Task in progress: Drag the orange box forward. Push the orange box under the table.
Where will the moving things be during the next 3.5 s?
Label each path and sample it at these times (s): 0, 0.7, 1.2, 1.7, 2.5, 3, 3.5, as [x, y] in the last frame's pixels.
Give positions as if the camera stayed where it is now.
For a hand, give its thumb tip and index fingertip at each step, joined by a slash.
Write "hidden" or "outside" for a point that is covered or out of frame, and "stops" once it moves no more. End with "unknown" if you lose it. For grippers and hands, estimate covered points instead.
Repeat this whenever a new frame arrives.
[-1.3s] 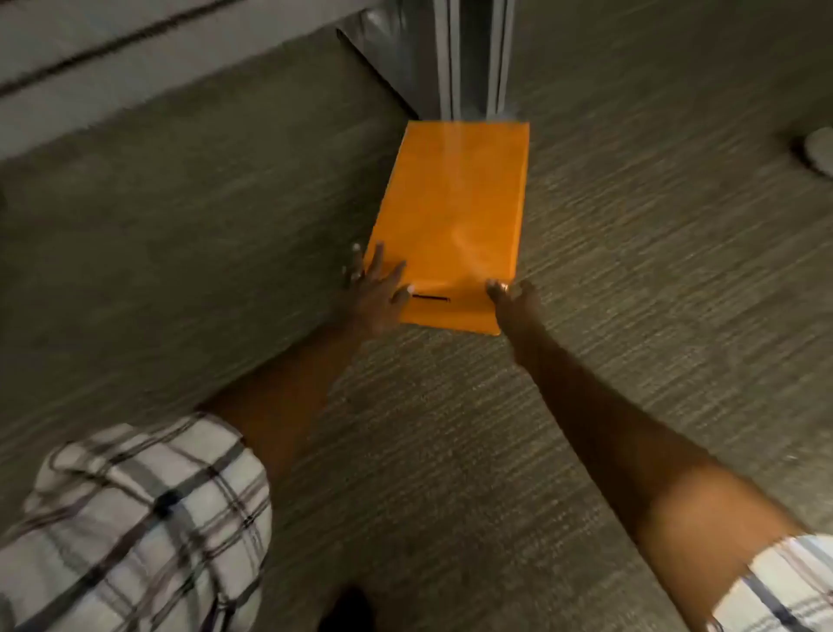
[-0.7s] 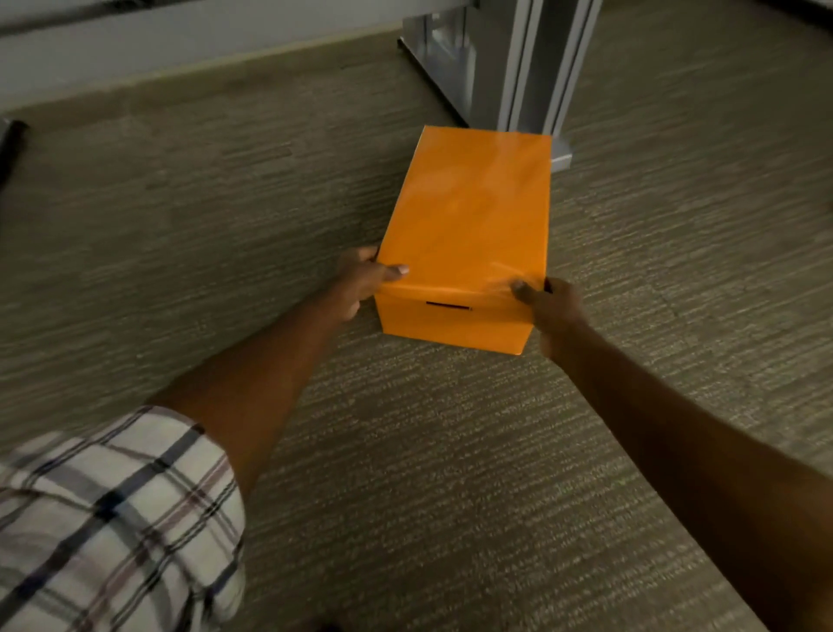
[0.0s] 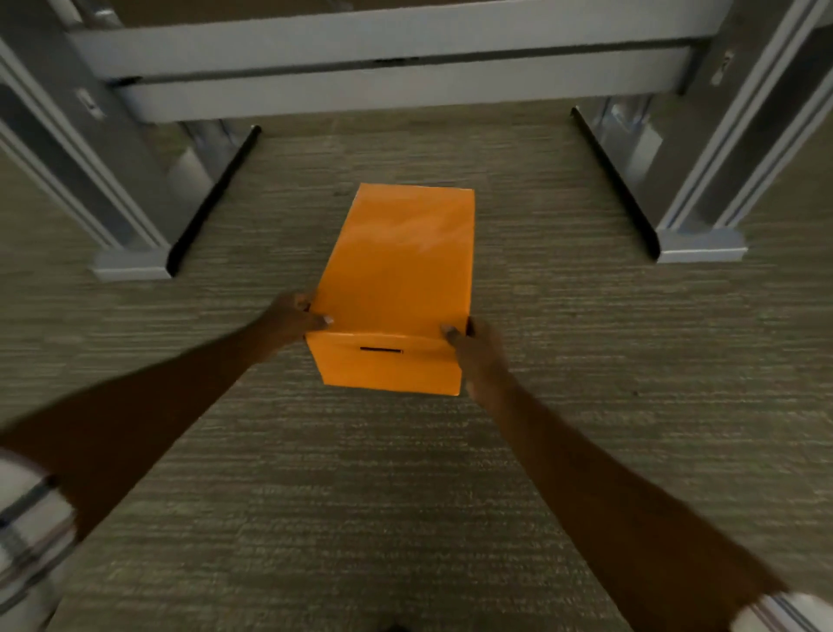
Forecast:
orange box: [398, 284] [395, 298] [387, 293] [326, 265] [176, 237] [172, 245] [169, 235]
left hand: [330, 332]/[329, 311] [324, 350]/[306, 332] [327, 349]/[327, 309] [262, 323]/[267, 273] [109, 285]/[111, 245] [133, 281]/[114, 257] [146, 270]/[150, 248]
right hand: [445, 330]/[454, 322] [442, 352]/[447, 347] [424, 343]/[447, 319] [365, 309]/[400, 281] [202, 268]/[240, 239] [187, 282]/[219, 247] [185, 288]/[180, 261]

